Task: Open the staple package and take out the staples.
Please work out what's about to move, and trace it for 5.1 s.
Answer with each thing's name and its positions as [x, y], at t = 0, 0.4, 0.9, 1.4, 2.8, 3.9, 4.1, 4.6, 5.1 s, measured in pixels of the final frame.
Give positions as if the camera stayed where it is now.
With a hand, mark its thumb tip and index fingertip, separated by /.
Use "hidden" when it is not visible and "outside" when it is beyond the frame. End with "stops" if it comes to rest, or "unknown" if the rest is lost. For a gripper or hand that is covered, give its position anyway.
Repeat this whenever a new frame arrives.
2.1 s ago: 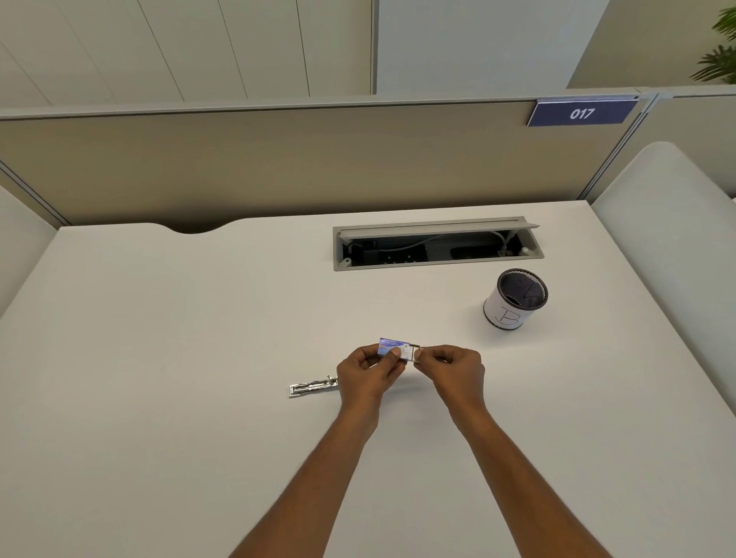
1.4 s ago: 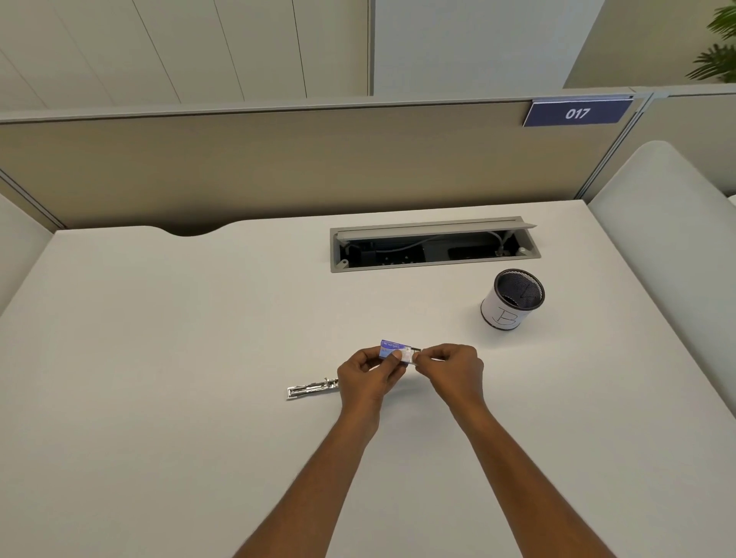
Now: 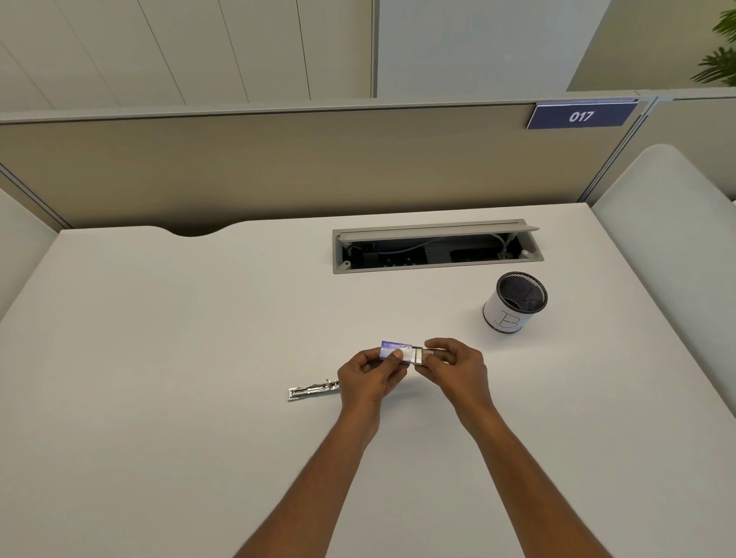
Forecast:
small blue staple box: [399, 352] [399, 352] [401, 357] [395, 347] [388, 347] stops
left hand: [401, 355]/[394, 353] [397, 353]/[391, 353] [402, 356]/[384, 345] [394, 346]/[379, 338] [391, 348]/[376, 337] stops
right hand: [428, 358]/[425, 349] [431, 359]/[427, 351] [421, 374]/[422, 354] [418, 364]/[418, 347] [416, 353]/[416, 356] [397, 349]/[410, 354] [396, 349]/[410, 350] [396, 348]/[411, 351] [393, 349]/[406, 356]

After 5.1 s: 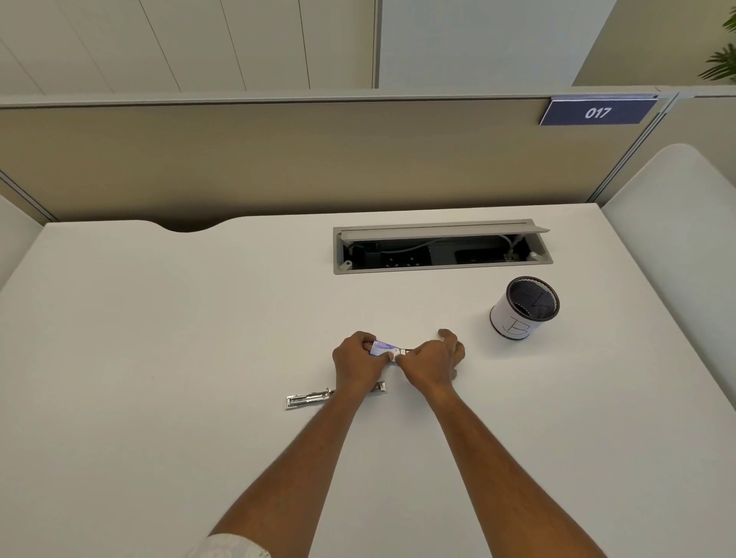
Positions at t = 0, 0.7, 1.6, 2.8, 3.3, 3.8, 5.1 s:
strip of staples: hidden [421, 346] hidden [415, 379] stops
left hand: [393, 357]/[376, 343] [394, 354]/[375, 342] [392, 355]/[374, 342] [386, 365]/[377, 335] [388, 362]/[378, 337] [390, 363]/[379, 338] [375, 359]/[368, 338]
right hand: [397, 355]/[410, 362] [418, 352]/[420, 354] [428, 365]/[424, 360] [433, 362]/[431, 341] [432, 358]/[424, 348] [418, 359]/[414, 349] [401, 363]/[400, 365]

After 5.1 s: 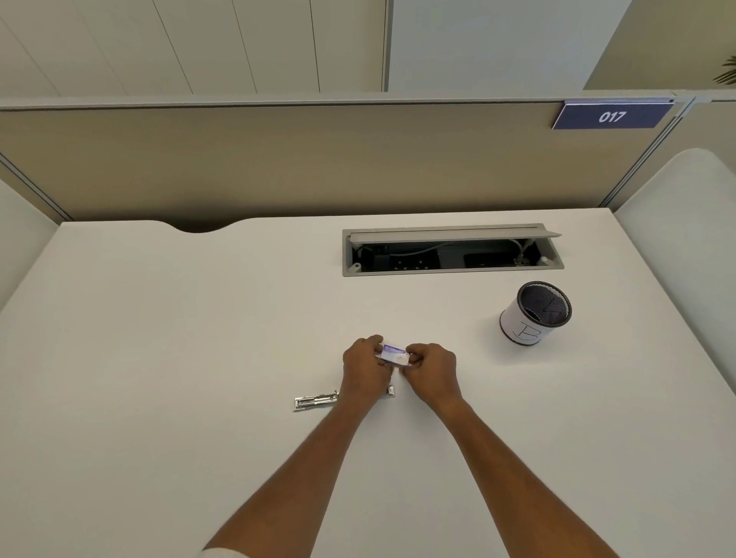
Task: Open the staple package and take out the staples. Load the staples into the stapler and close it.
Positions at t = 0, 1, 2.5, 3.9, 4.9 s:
small blue staple box: [394, 354] [397, 306] [390, 313] stops
metal stapler: [330, 399] [330, 399] [326, 420] [306, 449] outside
strip of staples: [423, 383] [423, 383] [425, 384] [381, 381] [346, 427]
left hand: [384, 362]/[376, 341] [398, 345]/[382, 308] [321, 424]/[305, 385] [319, 415]/[318, 408] [267, 436]/[278, 407]
right hand: [410, 367]/[408, 369] [407, 308]/[406, 305] [426, 398]/[425, 383] [389, 389]/[383, 384] [354, 442]/[345, 438]

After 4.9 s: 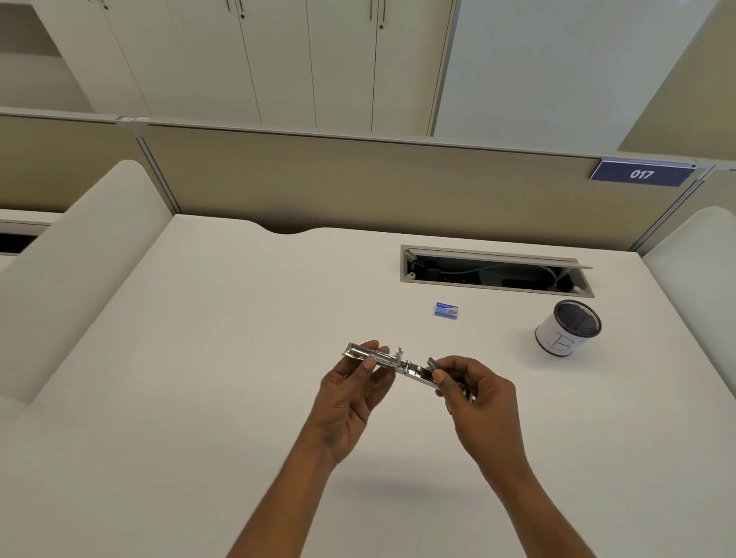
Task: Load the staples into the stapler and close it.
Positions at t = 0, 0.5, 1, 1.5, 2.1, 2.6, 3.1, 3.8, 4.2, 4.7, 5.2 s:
metal stapler: [397, 365] [400, 393] [401, 395] [405, 395] [406, 404] [407, 405] [410, 407] [414, 407] [411, 406] [413, 408] [417, 410]
strip of staples: [432, 364] [424, 334] [393, 340] hidden hidden hidden [401, 356] hidden hidden hidden hidden
left hand: [376, 362]/[382, 345] [377, 359]/[389, 345] [378, 357]/[390, 342] [382, 361]/[394, 347] [390, 367]/[402, 356] [390, 368]/[401, 356] [395, 370]/[407, 358] [398, 370]/[411, 358] [397, 369]/[410, 357] [399, 371]/[413, 360] [403, 372]/[418, 362]
right hand: [438, 375]/[434, 368] [428, 344]/[427, 333] [403, 349]/[395, 333] [399, 358]/[389, 348] [400, 378]/[386, 364] [404, 375]/[398, 366] [408, 354]/[406, 342] [409, 365]/[403, 353] [412, 371]/[402, 360] [409, 382]/[401, 369] [413, 388]/[408, 375]

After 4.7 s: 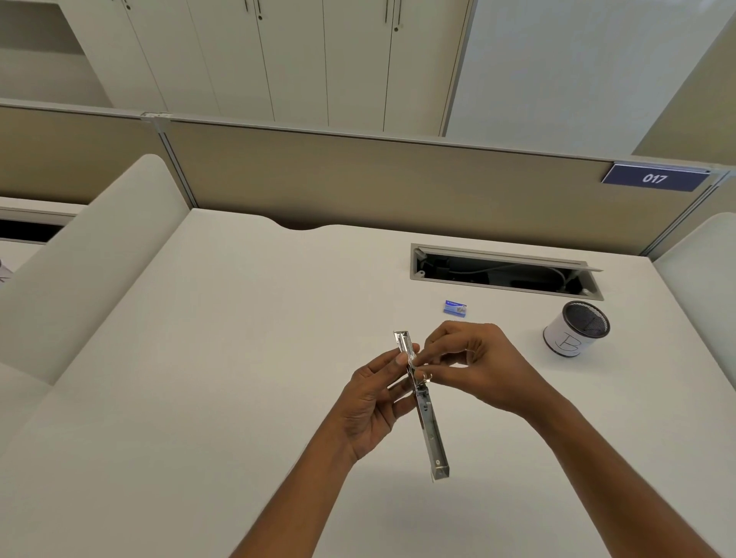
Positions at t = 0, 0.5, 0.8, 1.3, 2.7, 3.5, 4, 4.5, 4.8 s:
metal stapler: [422, 398] [426, 399] [427, 400] [433, 405] [441, 405] [434, 399] [439, 400] [433, 392] [439, 398]
left hand: [410, 359]/[423, 350] [414, 361]/[428, 353] [415, 362]/[428, 353] [422, 367]/[435, 357] [430, 366]/[442, 359] [423, 360]/[436, 352] [427, 364]/[439, 353] [419, 356]/[429, 346] [425, 360]/[434, 352]
right hand: [420, 370]/[413, 357] [423, 376]/[419, 363] [426, 372]/[416, 359] [414, 367]/[421, 358] [427, 334]/[431, 350] [426, 345]/[423, 339] [422, 358]/[424, 344] [437, 369]/[431, 351] [432, 359]/[426, 353]

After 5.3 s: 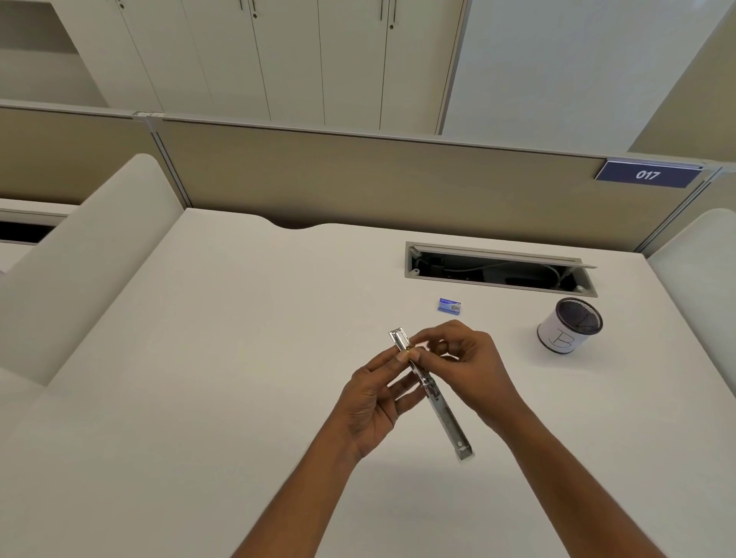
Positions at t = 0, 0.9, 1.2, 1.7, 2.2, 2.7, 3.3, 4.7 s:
metal stapler: [431, 390] [418, 357] [413, 349] [414, 350] [428, 359] [441, 359] [445, 370] [443, 372]
left hand: [413, 357]/[422, 345] [396, 347]/[396, 333] [411, 352]/[414, 339] [411, 333]/[422, 357] [418, 346]/[428, 366] [424, 361]/[423, 346] [430, 355]/[430, 343] [417, 342]/[434, 348]
right hand: [412, 353]/[412, 341] [442, 346]/[449, 331] [417, 337]/[413, 322] [414, 351]/[410, 341] [417, 355]/[406, 343] [422, 363]/[423, 345] [444, 341]/[424, 361] [432, 330]/[417, 354]

